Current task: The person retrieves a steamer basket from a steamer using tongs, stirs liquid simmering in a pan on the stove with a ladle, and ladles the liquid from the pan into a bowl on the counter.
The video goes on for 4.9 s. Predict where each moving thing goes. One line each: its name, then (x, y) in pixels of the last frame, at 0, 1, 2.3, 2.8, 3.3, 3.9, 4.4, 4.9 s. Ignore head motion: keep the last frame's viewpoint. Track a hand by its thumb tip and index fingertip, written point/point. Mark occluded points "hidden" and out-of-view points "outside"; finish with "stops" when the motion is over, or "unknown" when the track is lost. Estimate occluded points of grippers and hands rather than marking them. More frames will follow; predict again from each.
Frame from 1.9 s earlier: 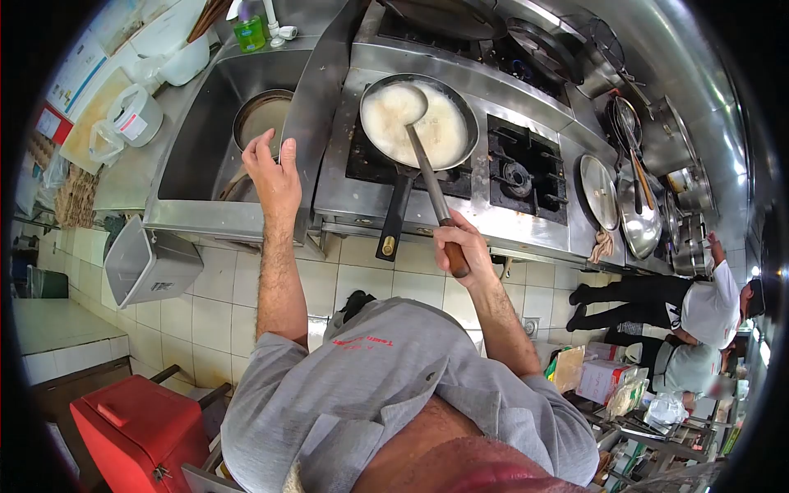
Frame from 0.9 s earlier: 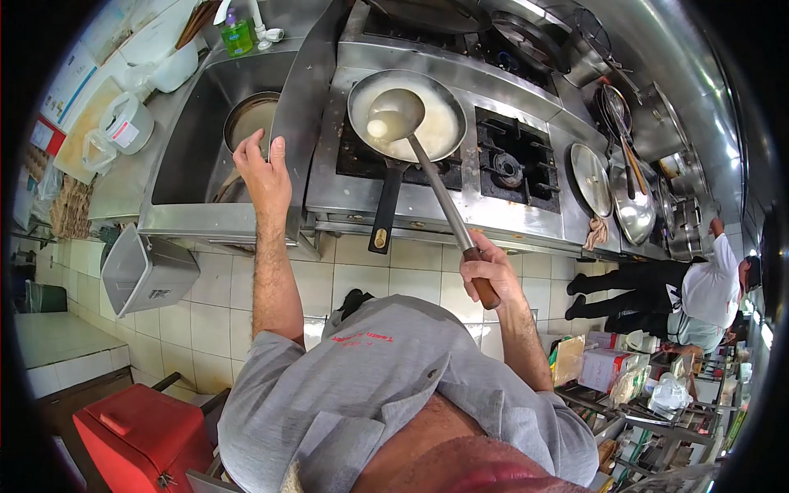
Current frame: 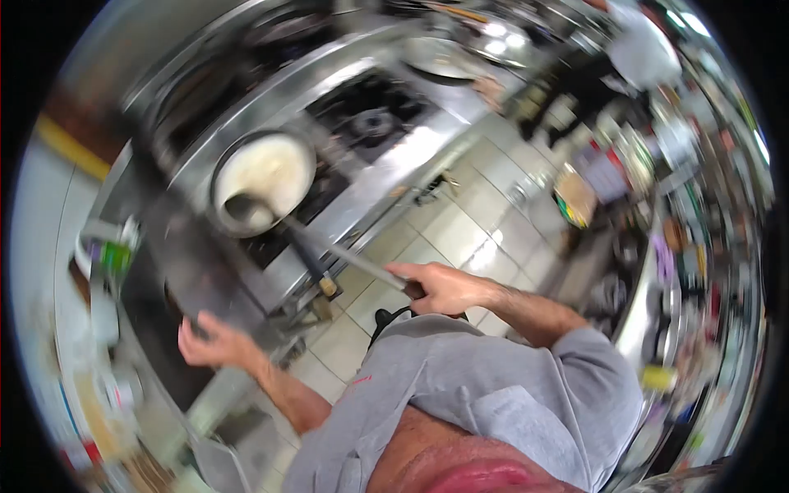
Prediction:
long steel ladle with wooden handle: (323, 243) (544, 352) outside (638, 473) (663, 409) (341, 260) (283, 216) (256, 256)
left hand: (200, 313)/(186, 320) (410, 344)/(398, 318) (561, 412)/(577, 393) (548, 414)/(562, 392) (541, 402)/(561, 382) (293, 350)/(270, 326) (262, 338)/(252, 324) (215, 320)/(207, 315)
right hand: (419, 302)/(390, 266) (536, 405)/(523, 362) outside (625, 472)/(630, 471) (628, 436)/(639, 423) (386, 352)/(381, 303) (318, 279)/(318, 237) (298, 304)/(290, 273)

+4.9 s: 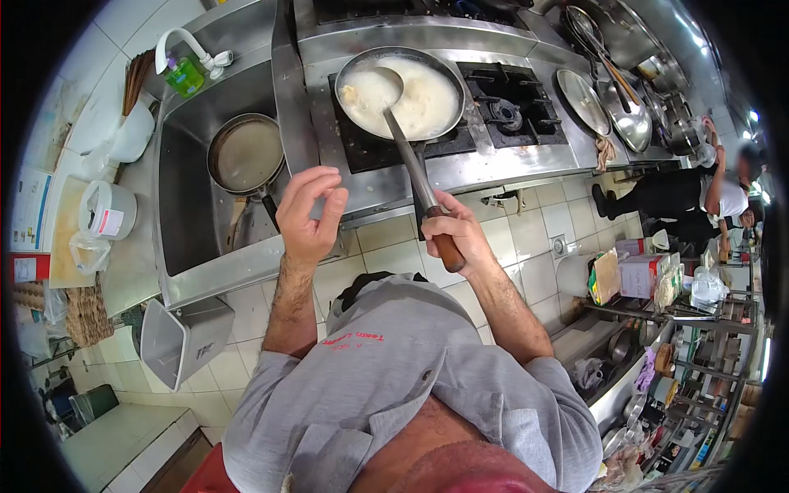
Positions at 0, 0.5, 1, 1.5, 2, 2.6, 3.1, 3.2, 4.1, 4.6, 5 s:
long steel ladle with wooden handle: (408, 157) (423, 177) (439, 150) (450, 151) (425, 168) (455, 166) (440, 174) (440, 172) (445, 176) (440, 176) (440, 170)
left hand: (342, 188)/(336, 178) (352, 179)/(348, 175) stops
right hand: (429, 226)/(424, 193) (450, 262)/(446, 219) (468, 249)/(470, 204) (465, 239)/(471, 199) (460, 249)/(453, 207) (481, 255)/(484, 214) (482, 263)/(476, 220) (480, 265)/(474, 222) (488, 258)/(480, 214) (480, 265)/(473, 217) (478, 265)/(474, 216)

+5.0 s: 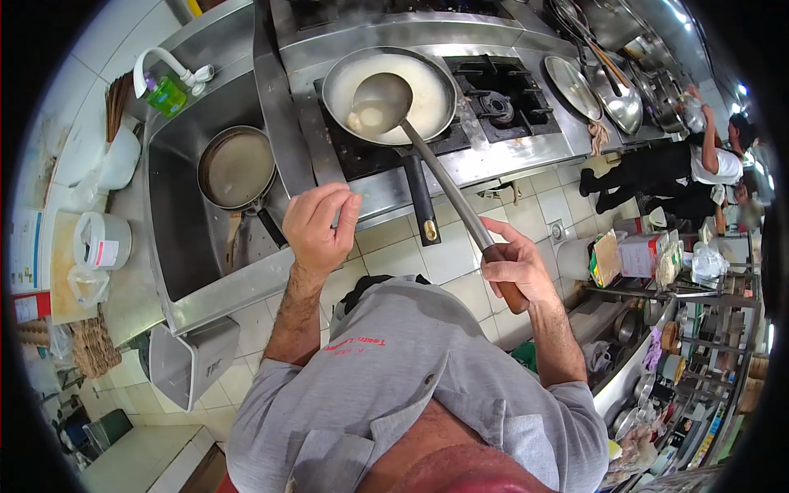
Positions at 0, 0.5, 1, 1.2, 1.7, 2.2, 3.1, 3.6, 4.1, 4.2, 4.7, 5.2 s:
long steel ladle with wooden handle: (441, 177) (448, 189) (454, 228) (451, 236) (445, 250) (529, 340) outside outside outside outside (621, 490) (613, 375)
right hand: (486, 272)/(478, 222) (473, 290)/(464, 236) (453, 318)/(453, 259) (446, 323)/(448, 261) (430, 319)/(430, 264) (502, 384)/(508, 350) outside outside outside outside outside/(587, 480) (555, 414)/(561, 381)

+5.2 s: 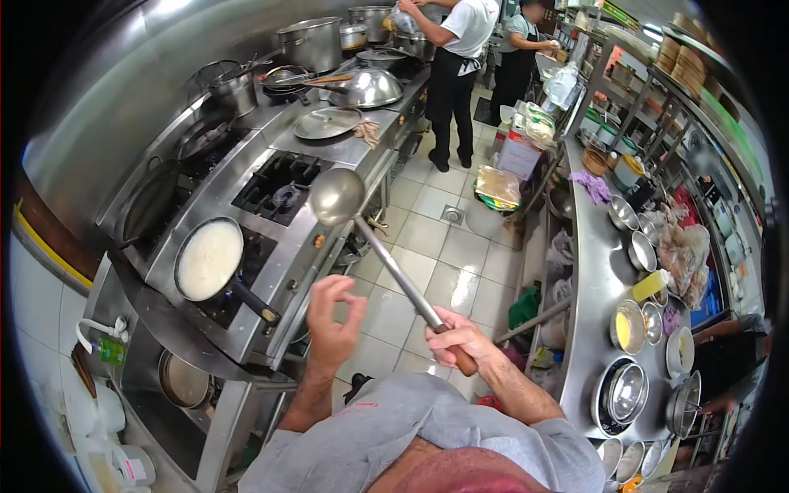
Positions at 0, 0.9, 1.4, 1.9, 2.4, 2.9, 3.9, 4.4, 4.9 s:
long steel ladle with wooden handle: (388, 265) (253, 239) (226, 272) (224, 285) (233, 282) (238, 283) (238, 265) stops
left hand: (362, 300)/(352, 283) (182, 322)/(173, 320) (177, 328)/(167, 326) (179, 327)/(171, 325) (178, 328)/(170, 327) (178, 329)/(170, 327) (228, 298)/(224, 294) (354, 252)/(350, 245) (439, 172)/(435, 160)
right hand: (436, 344)/(419, 315) (290, 266)/(277, 246) (238, 289)/(236, 281) (242, 293)/(237, 289) (261, 302)/(253, 290) (270, 307)/(262, 294) (331, 275)/(336, 258) (433, 318)/(438, 310) (475, 245)/(476, 240)

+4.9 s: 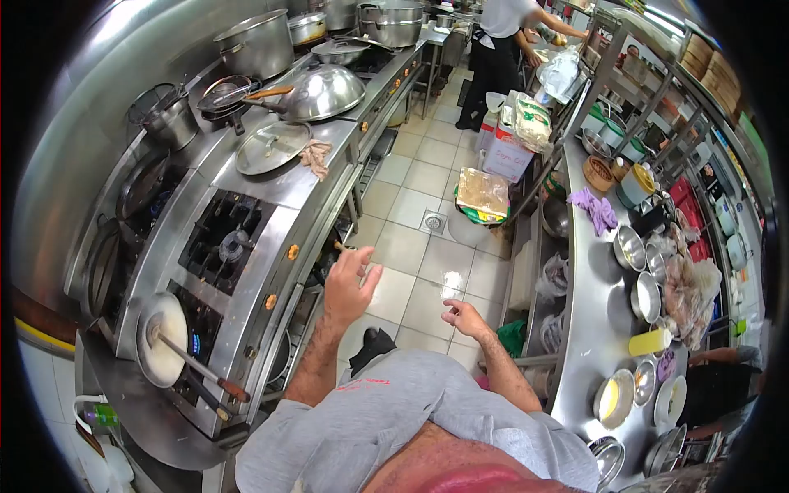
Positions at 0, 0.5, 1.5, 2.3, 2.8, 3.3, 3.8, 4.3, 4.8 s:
large domed steel steamer lid: (320, 94) (320, 94) (328, 95) (351, 76) (385, 29) outside outside (394, 2) (393, 5)
left hand: (378, 268)/(371, 250) (359, 101)/(349, 93) (321, 62)/(306, 60) (345, 44)/(337, 42) outside outside outside outside outside
right hand: (442, 316)/(445, 305) (483, 274)/(484, 274) (479, 162)/(477, 165) (454, 127)/(451, 128) (471, 116)/(472, 117) (479, 115)/(478, 115) (480, 109)/(479, 110) (476, 98)/(475, 99) (463, 87)/(460, 87)

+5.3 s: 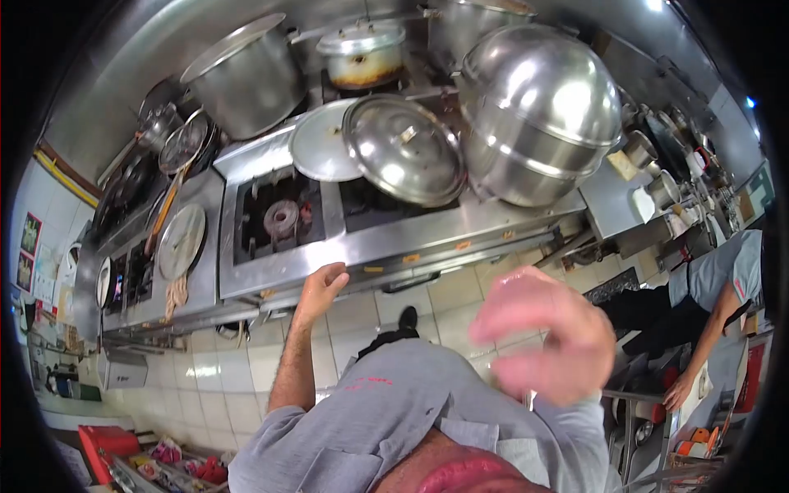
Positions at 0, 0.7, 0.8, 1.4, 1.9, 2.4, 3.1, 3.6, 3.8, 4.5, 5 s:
left hand: (346, 278)/(342, 266) (294, 385)/(296, 387) (278, 380)/(281, 381) (304, 367)/(305, 369) (328, 386)/(329, 387) (327, 384)/(328, 385) (331, 384)/(332, 385) (334, 387)/(335, 389) (331, 387)/(332, 389) (345, 392)/(348, 395) (366, 400)/(371, 400)
right hand: (492, 371)/(483, 340) (187, 396)/(166, 390) (196, 364)/(177, 355) (475, 265)/(473, 268) (515, 242)/(515, 246) (517, 238)/(516, 237) (465, 247)/(461, 248) (458, 249)/(468, 244) (459, 249)/(468, 243) (465, 248)/(471, 241) (467, 245)/(466, 242)

